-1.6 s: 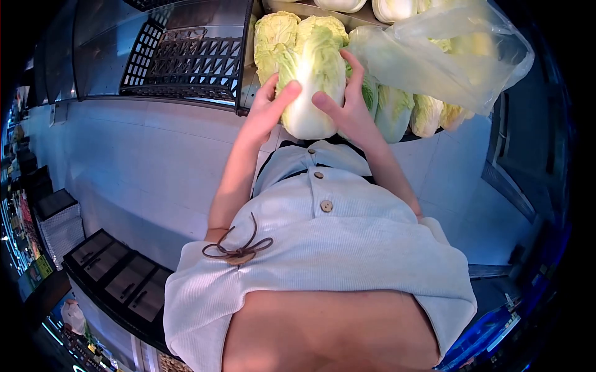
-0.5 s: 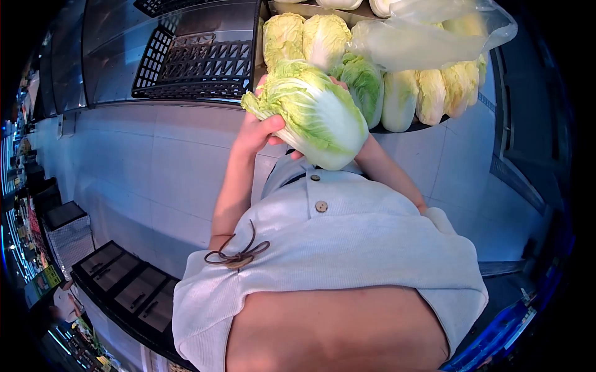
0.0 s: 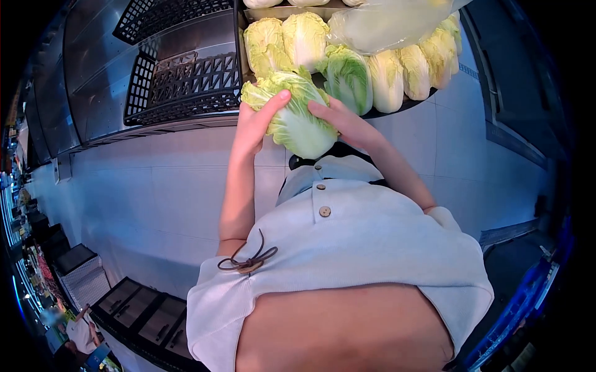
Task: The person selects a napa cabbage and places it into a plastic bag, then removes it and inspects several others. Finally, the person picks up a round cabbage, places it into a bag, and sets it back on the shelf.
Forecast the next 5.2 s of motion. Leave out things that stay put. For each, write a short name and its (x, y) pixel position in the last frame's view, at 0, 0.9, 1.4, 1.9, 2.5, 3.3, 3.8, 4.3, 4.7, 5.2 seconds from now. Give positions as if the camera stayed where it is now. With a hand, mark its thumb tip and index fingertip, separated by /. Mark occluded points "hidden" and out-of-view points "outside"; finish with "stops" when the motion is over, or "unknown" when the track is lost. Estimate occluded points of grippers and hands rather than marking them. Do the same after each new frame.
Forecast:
green-leafed napa cabbage: (293, 113) (397, 108) hidden outside (455, 8) (430, 1) (435, 27) (444, 29) (453, 24) (437, 31)
translucent plastic bag with cabbage: (396, 22) (396, 22) (397, 8) (403, 34) (408, 35) (399, 31) (396, 29) (387, 24) (388, 18) (368, 16)
left hand: (287, 93)/(283, 81) (378, 132)/(372, 65) unknown
right hand: (308, 101)/(294, 97) (462, 104)/(447, 62) (476, 53)/(478, 46) (467, 88)/(466, 79) (473, 37)/(470, 22) (472, 42)/(463, 14) (470, 42)/(471, 6) (477, 37)/(471, 6) (477, 26)/(471, 2) (481, 11)/(479, 8)

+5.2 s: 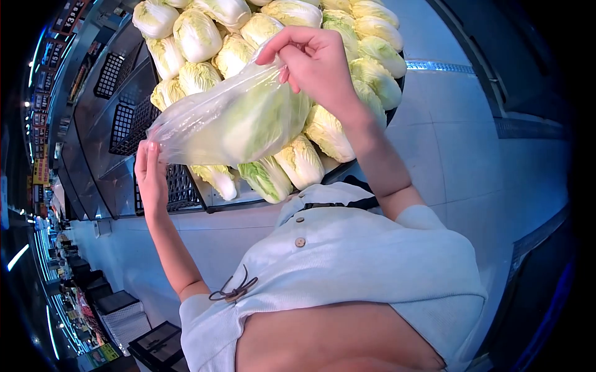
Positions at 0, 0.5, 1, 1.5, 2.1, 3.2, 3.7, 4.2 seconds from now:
green-leafed napa cabbage: (261, 121) (254, 115) (268, 121) (272, 112) (243, 120) (219, 245) (172, 257) (132, 217)
translucent plastic bag with cabbage: (237, 119) (242, 118) (257, 134) (266, 120) (233, 115) (203, 259) (164, 265) (127, 218)
left hand: (152, 146)/(158, 135) (184, 121)/(194, 126) (294, 195)/(209, 156) (264, 137)/(258, 116) (181, 110)/(177, 103) (175, 291)/(180, 283) (146, 289)/(148, 281) (113, 243)/(113, 236)
right hand: (281, 52)/(261, 60) (243, 162)/(232, 96) (286, 94)/(278, 86) (254, 197)/(252, 190) (331, 140)/(326, 129) (235, 241)/(212, 208) (187, 259)/(175, 226) (152, 229)/(131, 202)

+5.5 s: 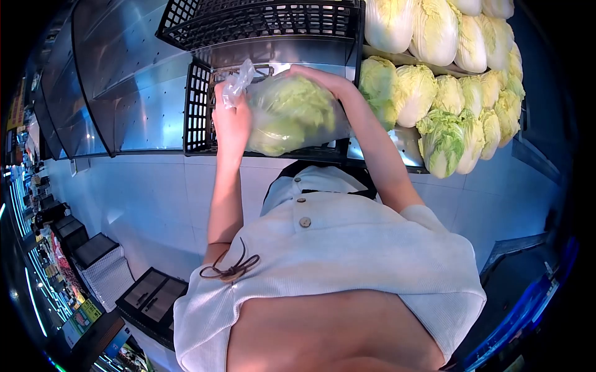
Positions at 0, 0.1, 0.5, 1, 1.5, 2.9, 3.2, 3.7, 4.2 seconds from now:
green-leafed napa cabbage: (303, 104) (300, 101) (297, 92) (295, 92) (297, 103) (312, 112) stops
translucent plastic bag with cabbage: (287, 112) (285, 108) (282, 102) (282, 105) (285, 112) (298, 117) stops
left hand: (239, 92)/(233, 83) (240, 90)/(234, 82) (238, 83)/(235, 74) (241, 92)/(238, 87) (265, 97)/(260, 92) (309, 169)/(293, 134) (370, 166)/(364, 154) (394, 123)/(393, 101) (392, 110)/(389, 104)
right hand: (286, 70)/(279, 84) (288, 65)/(279, 78) (288, 55)/(287, 68) (292, 46)/(287, 59) (288, 106)/(287, 97) (388, 175)/(383, 167) (401, 174)/(397, 167) (389, 158)/(387, 149) (386, 160)/(384, 158)

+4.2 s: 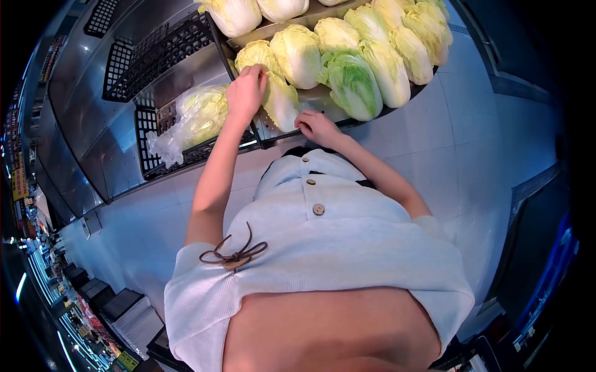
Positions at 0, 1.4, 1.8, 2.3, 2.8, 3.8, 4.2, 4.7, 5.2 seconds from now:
left hand: (266, 76)/(263, 72) (295, 116)/(294, 112) (300, 112)/(319, 127) (423, 134)/(427, 137) (487, 88)/(485, 102) outside/(490, 6) outside outside unknown
right hand: (301, 126)/(298, 124) (302, 125)/(298, 120) (302, 129)/(300, 126) (434, 146)/(433, 141) (492, 100)/(492, 96) (499, 22)/(495, 19) outside outside unknown

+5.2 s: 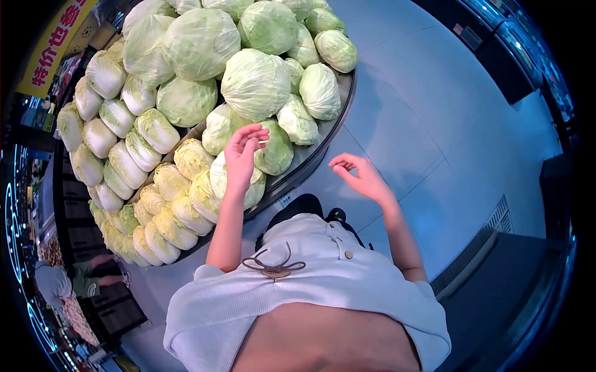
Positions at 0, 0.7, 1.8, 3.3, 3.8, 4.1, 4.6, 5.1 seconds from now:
left hand: (256, 136)/(259, 126) (250, 85)/(228, 88) (244, 87)/(220, 83) outside outside outside outside outside
right hand: (335, 167)/(332, 166) (287, 76)/(290, 64) (292, 69)/(289, 67) outside outside outside outside outside

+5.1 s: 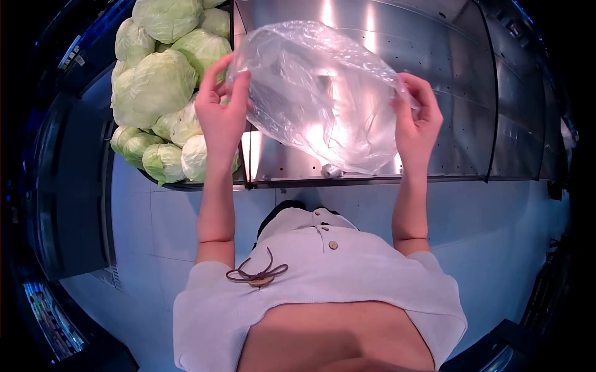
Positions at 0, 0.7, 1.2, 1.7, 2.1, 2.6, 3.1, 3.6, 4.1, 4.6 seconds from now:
empty clear plastic bag: (321, 95) (326, 94) (344, 57) (320, 86) (312, 83) (317, 124) (319, 77) (316, 166) (315, 183) (317, 171)
left hand: (247, 71)/(237, 56) (271, 123)/(276, 121) (186, 99)/(189, 68) (275, 129)/(271, 116) (252, 126)/(266, 123) (270, 142)/(260, 127) (268, 133)/(255, 111) (281, 168)/(293, 164) (236, 173)/(253, 163) (308, 201)/(302, 187)
right hand: (397, 92)/(398, 79) (396, 100)/(396, 98) (481, 73)/(472, 61) (387, 116)/(386, 100) (339, 129)/(350, 102) (351, 112)/(343, 114) (374, 114)/(375, 100) (355, 133)/(344, 134) (394, 157)/(363, 156) (376, 144)/(365, 141)

